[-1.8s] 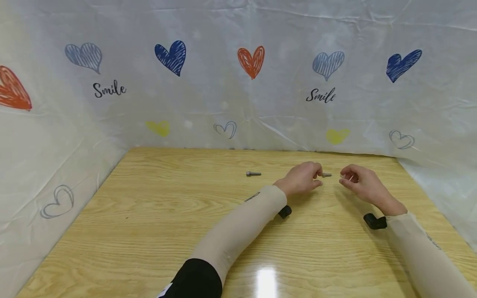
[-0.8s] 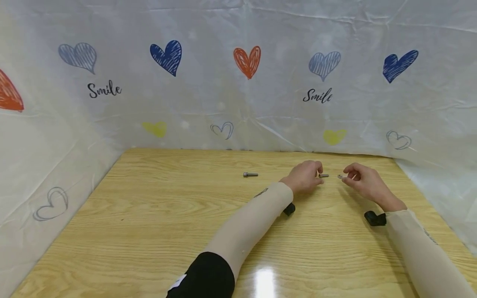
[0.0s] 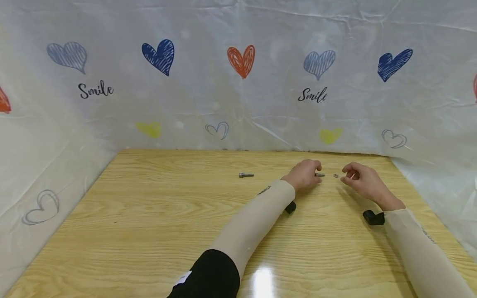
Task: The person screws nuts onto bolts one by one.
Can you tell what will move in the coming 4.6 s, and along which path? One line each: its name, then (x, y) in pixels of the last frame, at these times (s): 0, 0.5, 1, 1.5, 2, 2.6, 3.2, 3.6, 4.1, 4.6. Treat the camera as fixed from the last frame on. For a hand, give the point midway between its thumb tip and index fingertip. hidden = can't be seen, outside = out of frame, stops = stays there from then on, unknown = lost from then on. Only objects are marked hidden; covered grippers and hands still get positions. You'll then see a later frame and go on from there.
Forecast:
left hand: (305, 174) (303, 175) (299, 176) (299, 176) (303, 177) (301, 176) (301, 176) (300, 177) (298, 176) (295, 176)
right hand: (325, 174) (324, 175) (322, 176) (320, 174) (319, 173) (320, 173) (318, 175) (318, 177) (319, 176) (315, 175)

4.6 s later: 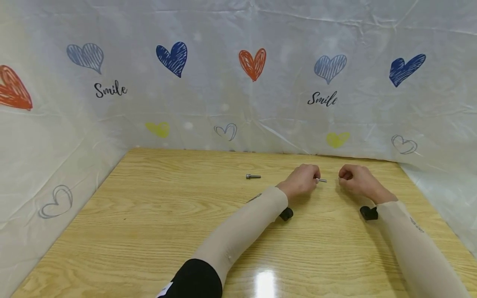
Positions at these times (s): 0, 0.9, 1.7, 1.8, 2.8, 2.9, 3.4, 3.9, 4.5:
silver metal bolt: (320, 180) (313, 181) (302, 180) (300, 179) (282, 177) (279, 178) (273, 178) (269, 178) (265, 178)
small silver nut: hidden (334, 180) (321, 179) (319, 179) (301, 179) (299, 179) (290, 178) (283, 178) (276, 179)
left hand: (303, 179) (296, 180) (284, 180) (282, 180) (264, 178) (262, 178) (256, 178) (252, 178) (248, 179)
right hand: (322, 178) (316, 178) (304, 177) (303, 177) (285, 179) (283, 179) (275, 179) (268, 179) (261, 180)

